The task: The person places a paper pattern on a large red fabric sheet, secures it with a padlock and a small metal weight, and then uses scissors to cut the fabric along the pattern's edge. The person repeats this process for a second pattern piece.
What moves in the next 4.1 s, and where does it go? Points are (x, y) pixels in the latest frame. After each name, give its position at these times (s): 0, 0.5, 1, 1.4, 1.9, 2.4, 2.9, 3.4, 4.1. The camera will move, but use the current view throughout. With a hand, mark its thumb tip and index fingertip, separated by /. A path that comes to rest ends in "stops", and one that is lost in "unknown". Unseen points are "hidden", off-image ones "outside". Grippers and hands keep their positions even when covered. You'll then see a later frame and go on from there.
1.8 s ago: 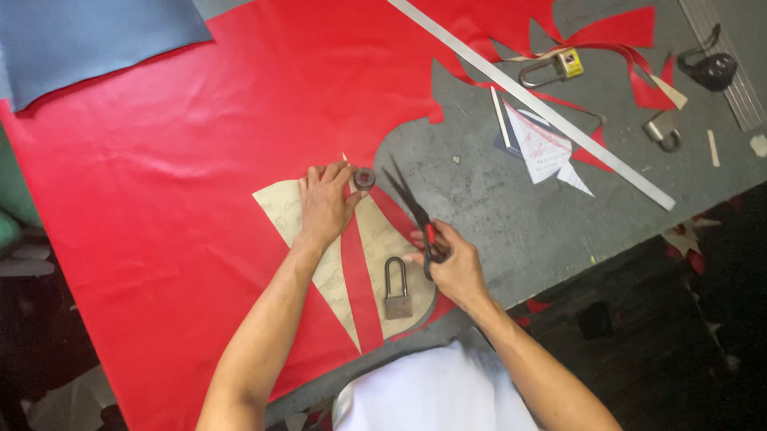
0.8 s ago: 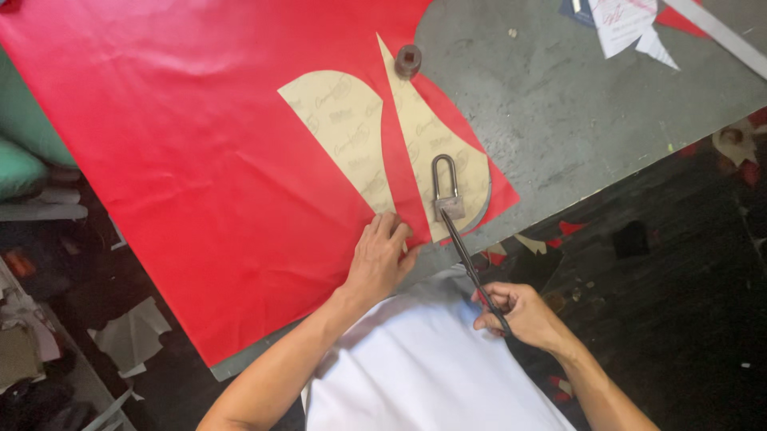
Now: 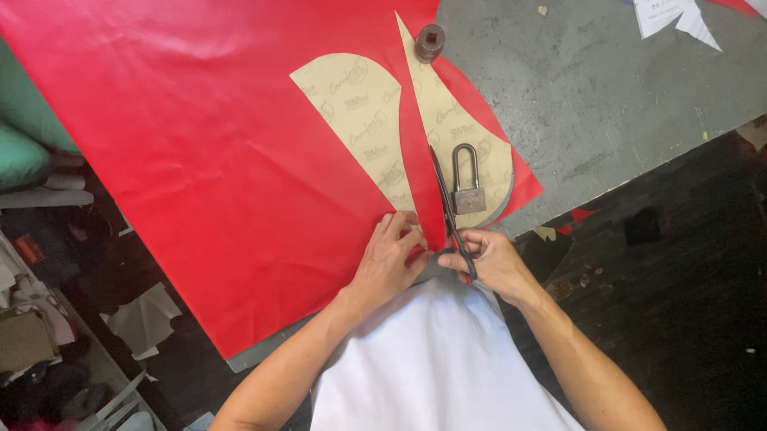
black scissors with red handle: (451, 218) (446, 207) (437, 184) (429, 166) (422, 141) (416, 126) (412, 112) (406, 94) (436, 143)
left hand: (425, 256)/(421, 246) (420, 256)/(421, 248) (419, 259)/(419, 252) (416, 259)/(418, 253) (417, 259)/(417, 252) (416, 259)/(415, 255) stops
right hand: (439, 260)/(442, 250) (434, 247)/(440, 243) (424, 223)/(433, 223) (417, 205)/(426, 206) (409, 182)/(421, 186) (401, 166)/(413, 169) (396, 155)/(408, 156) (389, 133)/(402, 137) (421, 197)/(454, 170)

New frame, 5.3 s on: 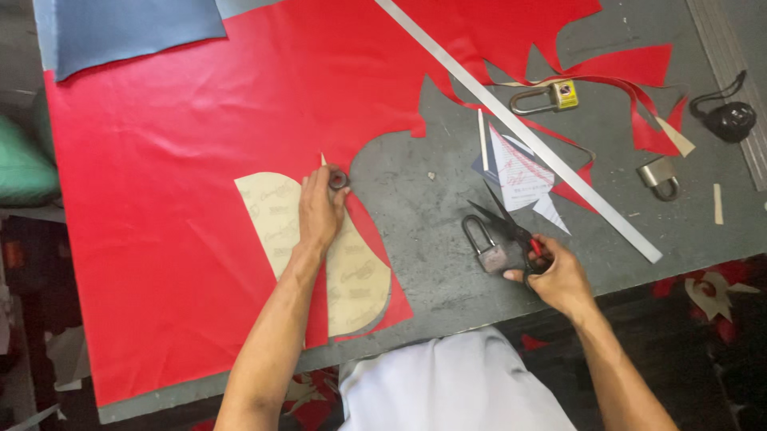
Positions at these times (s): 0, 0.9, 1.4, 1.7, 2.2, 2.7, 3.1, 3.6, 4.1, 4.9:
black scissors with red handle: (515, 232) (543, 239) stops
small round metal weight: (338, 181) (426, 224) (426, 224) (425, 207) (423, 179) (433, 193) stops
beige curved pattern piece with red reverse: (354, 269) (346, 262) (342, 250) (323, 315) (342, 248) (353, 195) (357, 192) (352, 242) (397, 237) (397, 237)
curved red fabric cutout: hidden hidden (367, 260) (305, 293) (362, 226) (383, 197) (373, 265) (369, 291) (338, 246) (354, 261)
white marking pen: (483, 140) (483, 140) (447, 171) (407, 233) (421, 199) (400, 303) (433, 273) (433, 280) (461, 269) (374, 325)
left hand: (348, 192)/(339, 171) (380, 312)/(348, 278) (346, 301)/(339, 279) (303, 321)/(287, 299) (317, 254)/(292, 231) (376, 249)/(339, 229) (366, 246)/(350, 236) (355, 293)/(340, 287) (380, 283)/(367, 262) (371, 329)/(341, 266)
right hand: (508, 276)/(535, 239) (494, 162)/(502, 145) (456, 181)/(452, 163) (405, 242)/(401, 215) (417, 204)/(423, 179) (397, 306)/(407, 285) (430, 270)/(436, 260) (434, 278)/(430, 257) (463, 262)/(456, 247) (373, 315)/(361, 311)

